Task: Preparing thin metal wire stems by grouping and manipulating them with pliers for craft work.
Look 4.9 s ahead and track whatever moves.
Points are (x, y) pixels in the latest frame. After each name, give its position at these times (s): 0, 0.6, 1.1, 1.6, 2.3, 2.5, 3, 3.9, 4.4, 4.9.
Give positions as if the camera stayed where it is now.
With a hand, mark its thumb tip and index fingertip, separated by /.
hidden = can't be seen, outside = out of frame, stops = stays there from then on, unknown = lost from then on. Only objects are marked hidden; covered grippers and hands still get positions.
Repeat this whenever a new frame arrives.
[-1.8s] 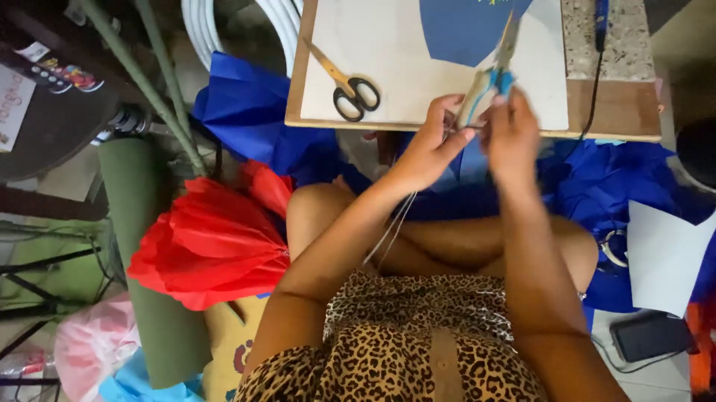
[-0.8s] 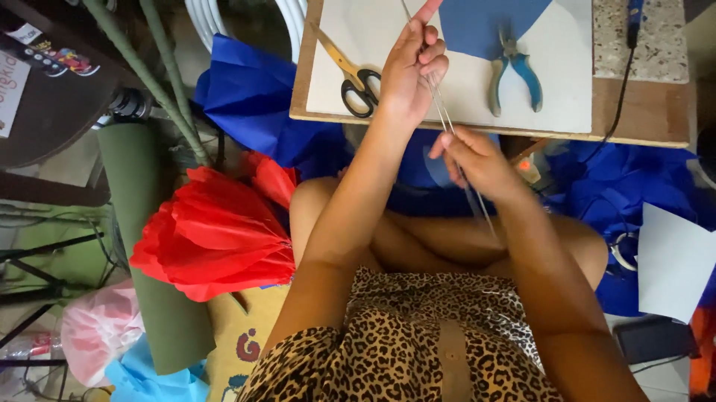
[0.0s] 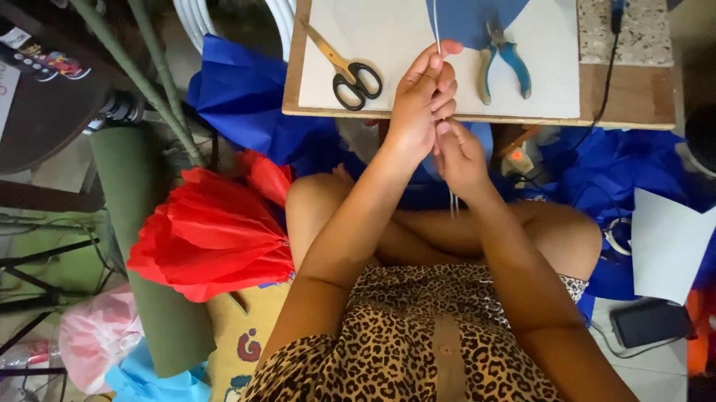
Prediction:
bundle of thin metal wire: (444, 106) (436, 124) (439, 125) (459, 120) (486, 106) (498, 109) (500, 114) (467, 149) (458, 131) (444, 121)
left hand: (437, 57)/(456, 46) (422, 65)/(426, 52) (424, 63)/(435, 53) (397, 68)/(409, 56) (380, 79)/(400, 70) (383, 76)/(404, 67) (389, 82)/(412, 76) (421, 84)/(441, 98) (445, 108)/(459, 129) (399, 68)/(431, 55)
right hand: (444, 129)/(437, 149) (432, 146)/(433, 133) (438, 147)/(435, 140) (496, 152)/(473, 145) (529, 98)/(523, 111) (557, 119)/(521, 109) (561, 113)/(530, 120) (519, 99)/(506, 134) (472, 129)/(480, 168) (485, 109)/(455, 113)

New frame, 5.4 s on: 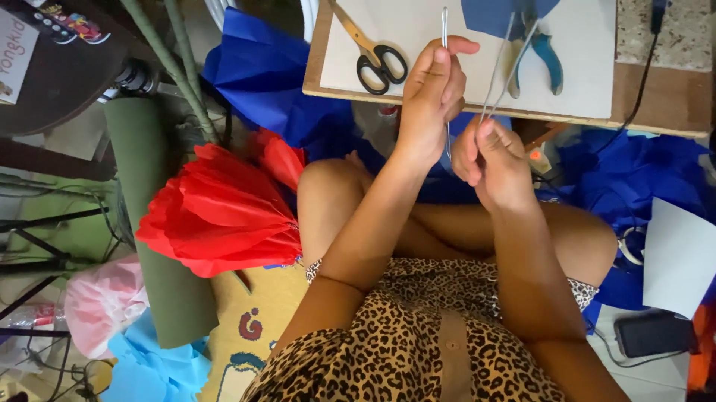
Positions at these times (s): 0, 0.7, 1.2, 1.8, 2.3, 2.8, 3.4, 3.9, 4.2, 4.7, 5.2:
bundle of thin metal wire: (464, 109) (460, 128) (465, 97) (452, 89) (453, 100) (459, 89) (486, 117) (504, 129) (501, 125) (511, 143) (480, 137)
left hand: (441, 52)/(472, 45) (438, 78)/(457, 95) (446, 54)/(465, 80) (447, 46)/(479, 49) (447, 50)/(468, 90) (443, 42)/(463, 64) (463, 74)/(478, 76) (483, 134)/(498, 149) (478, 133)/(477, 172) (485, 146)/(469, 190) (449, 148)/(438, 189)
right hand: (492, 119)/(474, 154) (482, 138)/(474, 173) (491, 126)/(464, 117) (433, 162)/(446, 118) (450, 157)/(455, 130) (480, 135)/(468, 142) (508, 120)/(501, 137) (532, 116)/(513, 139) (526, 117)/(507, 143) (552, 129)/(526, 169) (514, 123)/(494, 167)

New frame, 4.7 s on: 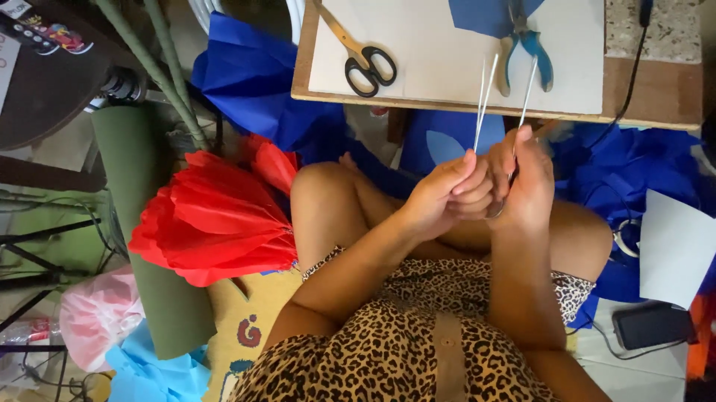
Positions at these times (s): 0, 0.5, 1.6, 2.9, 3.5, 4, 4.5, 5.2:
blue-handled needle-nose pliers: (522, 37) (522, 37) (490, 135) (457, 157) (463, 156) (464, 149) (466, 147) (460, 163)
bundle of thin metal wire: (497, 143) (466, 138) (426, 58) (428, 66) (432, 69) (441, 83) (420, 86) (428, 81)
left hand: (469, 147)/(456, 192) (435, 150)/(426, 191) (404, 78)/(442, 67) (431, 78)/(425, 52) (464, 81)/(442, 92) (467, 79)/(435, 105) (452, 70)/(424, 91) (436, 70)/(435, 82)
right hand: (537, 128)/(514, 169) (500, 123)/(482, 167) (482, 151)/(466, 126) (458, 173)/(455, 150) (461, 169)/(470, 161) (470, 157)/(481, 154) (479, 147)/(491, 147) (461, 177)/(466, 163)

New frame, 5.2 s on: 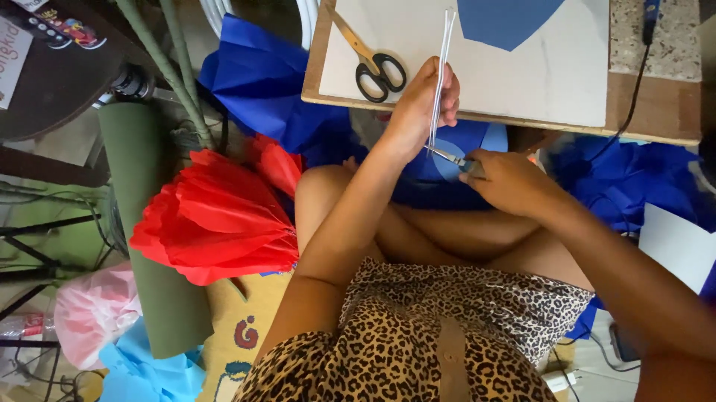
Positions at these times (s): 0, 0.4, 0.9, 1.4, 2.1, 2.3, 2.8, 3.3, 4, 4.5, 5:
blue-handled needle-nose pliers: (467, 165) (479, 148) (464, 155) (436, 170) (441, 176) (438, 179) (432, 185) (438, 189) (487, 160) (482, 170) (475, 179)
bundle of thin metal wire: (440, 82) (440, 79) (409, 88) (392, 103) (402, 124) (406, 131) (406, 134) (404, 138) (419, 123) (418, 121) (435, 114)
left hand: (448, 71)/(447, 84) (417, 54)/(468, 55) (391, 44)/(417, 73) (388, 74)/(393, 113) (414, 103)/(409, 137) (422, 112)/(412, 147) (423, 115)/(410, 150) (423, 123)/(413, 155) (411, 88)/(417, 112) (406, 96)/(436, 118) (423, 100)/(449, 91)
right hand: (467, 179)/(472, 165) (491, 157)/(499, 153) (468, 175)/(459, 161) (434, 186)/(422, 169) (431, 204)/(417, 178) (429, 209)/(420, 176) (425, 228)/(412, 184) (433, 224)/(426, 193) (462, 179)/(467, 156) (442, 186)/(457, 166) (438, 184)/(456, 165)

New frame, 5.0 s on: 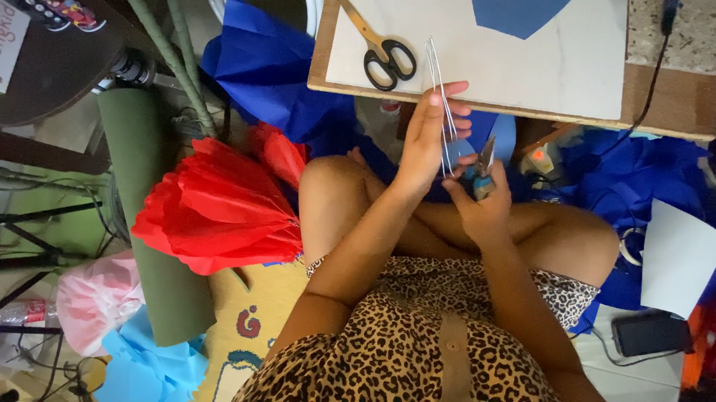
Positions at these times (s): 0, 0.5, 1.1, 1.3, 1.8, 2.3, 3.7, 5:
blue-handled needle-nose pliers: (482, 176) (478, 181) (502, 165) (509, 160) (496, 153) (488, 162) (494, 174) (503, 156)
bundle of thin metal wire: (443, 109) (448, 110) (442, 94) (446, 102) (464, 114) (460, 133) (459, 130) (464, 118)
left hand: (431, 95)/(458, 86) (439, 101)/(459, 91) (433, 92)/(451, 91) (430, 101)/(453, 119) (452, 109)/(465, 138) (450, 110)/(459, 147) (401, 76)/(423, 118) (427, 81)/(470, 59)
right hand: (444, 181)/(463, 163) (441, 183)/(461, 167) (479, 166)/(488, 147) (480, 161)/(490, 146) (452, 168)/(470, 153) (468, 171)/(472, 161) (465, 183)/(469, 173) (485, 165)/(486, 154)

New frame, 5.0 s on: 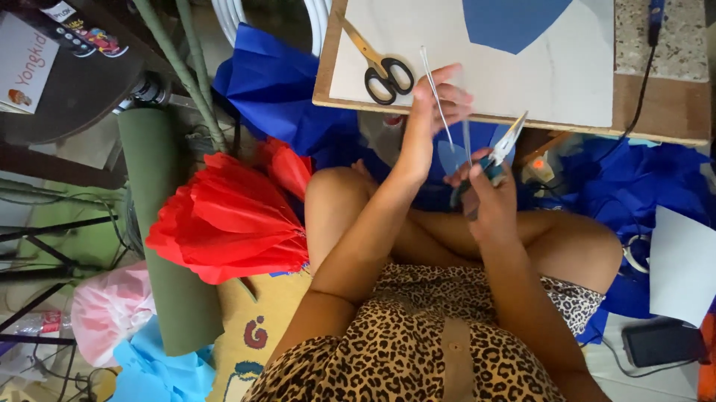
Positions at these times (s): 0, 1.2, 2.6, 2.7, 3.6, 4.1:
blue-handled needle-nose pliers: (493, 161) (480, 174) (529, 127) (531, 127) stops
bundle of thin metal wire: (453, 125) (427, 129) (431, 111) (434, 112) (443, 112) (435, 113)
left hand: (415, 91)/(456, 69) (385, 106)/(430, 128) (481, 127)/(478, 110) (487, 135)/(482, 109) (488, 152)/(492, 118) (481, 147)/(484, 121)
right hand: (476, 169)/(477, 159) (453, 165)/(464, 162) (490, 136)/(508, 121) (490, 133)/(512, 118) (495, 144)/(510, 127) (491, 144)/(513, 126)

